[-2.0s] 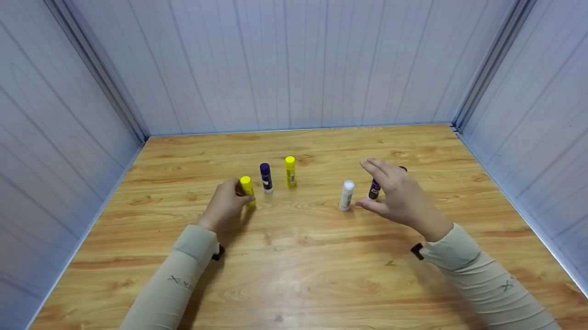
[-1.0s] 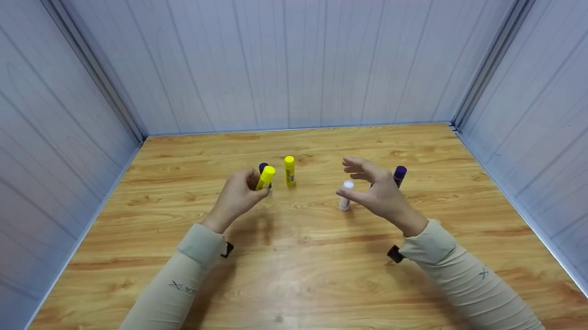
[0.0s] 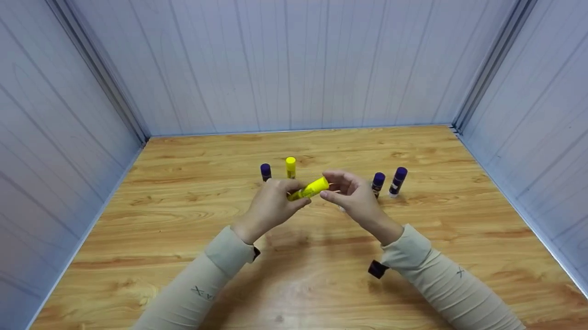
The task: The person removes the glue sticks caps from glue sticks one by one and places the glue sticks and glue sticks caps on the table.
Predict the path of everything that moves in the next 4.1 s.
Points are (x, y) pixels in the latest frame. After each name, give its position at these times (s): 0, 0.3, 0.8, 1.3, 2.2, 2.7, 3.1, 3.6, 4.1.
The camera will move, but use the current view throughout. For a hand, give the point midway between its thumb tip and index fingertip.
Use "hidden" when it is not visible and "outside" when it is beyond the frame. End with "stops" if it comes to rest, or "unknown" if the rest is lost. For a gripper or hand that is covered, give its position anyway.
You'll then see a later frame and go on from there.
yellow glue stick: (307, 192) (310, 193) (310, 194) (310, 195) (298, 184) (293, 186) (292, 193) (294, 200) (296, 216)
yellow glue stick cap: (322, 184) (324, 186) (326, 187) (328, 186) (331, 204) (329, 236) (330, 251) (332, 257) (332, 258)
left hand: (308, 193) (310, 194) (312, 195) (311, 196) (299, 187) (294, 188) (293, 194) (294, 202) (298, 216)
right hand: (319, 181) (318, 184) (319, 185) (324, 184) (326, 204) (324, 235) (327, 251) (329, 258) (329, 259)

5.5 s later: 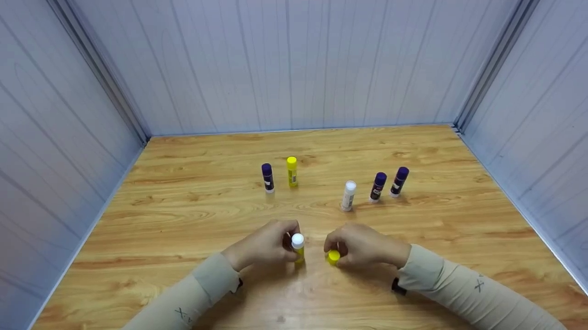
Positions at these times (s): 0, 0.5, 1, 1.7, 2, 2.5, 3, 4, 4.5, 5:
white glue stick: (348, 197) (348, 197) (348, 197) (347, 198) (347, 198) (346, 191) (337, 174) (318, 191) stops
translucent glue stick cap: (350, 186) (350, 186) (350, 186) (350, 187) (350, 187) (352, 181) (354, 168) (332, 184) stops
left hand: (296, 249) (295, 250) (296, 250) (296, 250) (297, 249) (289, 241) (282, 186) (318, 195) stops
right hand: (330, 258) (328, 223) (342, 184) (344, 184) (344, 185) (345, 179) (343, 167) (324, 183) stops

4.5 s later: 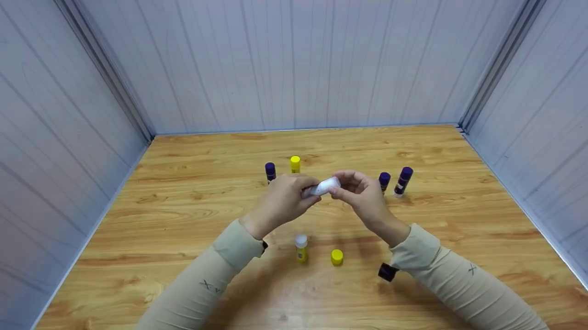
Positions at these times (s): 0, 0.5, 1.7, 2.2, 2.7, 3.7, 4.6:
white glue stick: (319, 190) (319, 190) (302, 186) (299, 188) (295, 193) (297, 207) (299, 225)
translucent glue stick cap: (334, 183) (334, 184) (341, 187) (335, 208) (336, 225) (335, 235) (335, 236)
left hand: (318, 192) (319, 190) (302, 188) (300, 192) (296, 196) (298, 211) (297, 225)
right hand: (328, 182) (327, 182) (335, 186) (329, 208) (330, 225) (331, 236) (330, 235)

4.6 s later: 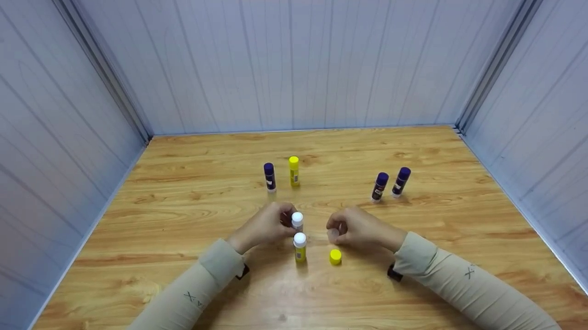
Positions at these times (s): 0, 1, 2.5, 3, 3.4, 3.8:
dark purple glue stick: (379, 189) (379, 189) (379, 188) (378, 188) (375, 176) (362, 163)
dark purple glue stick cap: (382, 177) (382, 177) (382, 177) (382, 177) (381, 170) (377, 161)
left hand: (296, 225) (295, 227) (296, 227) (297, 227) (288, 217) (285, 187)
right hand: (329, 235) (329, 228) (374, 176) (373, 178) (372, 171) (364, 160)

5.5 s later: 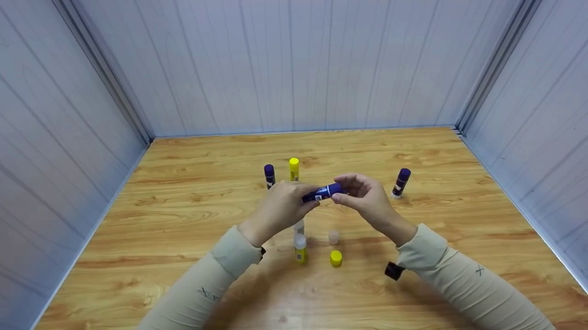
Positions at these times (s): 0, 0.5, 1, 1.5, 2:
dark purple glue stick: (320, 194) (320, 193) (320, 193) (318, 194) (301, 187)
dark purple glue stick cap: (335, 189) (335, 186) (336, 185) (334, 187) (348, 178)
left hand: (319, 196) (318, 196) (318, 196) (317, 197) (298, 193)
right hand: (329, 188) (330, 185) (330, 184) (330, 186) (343, 177)

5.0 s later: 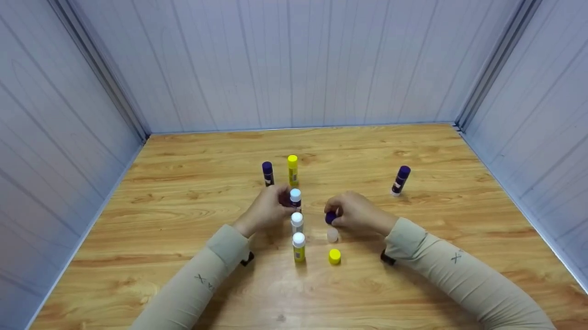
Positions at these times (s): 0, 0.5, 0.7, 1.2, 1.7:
right hand: (326, 219) (326, 218) (327, 218) (326, 217) (348, 182)

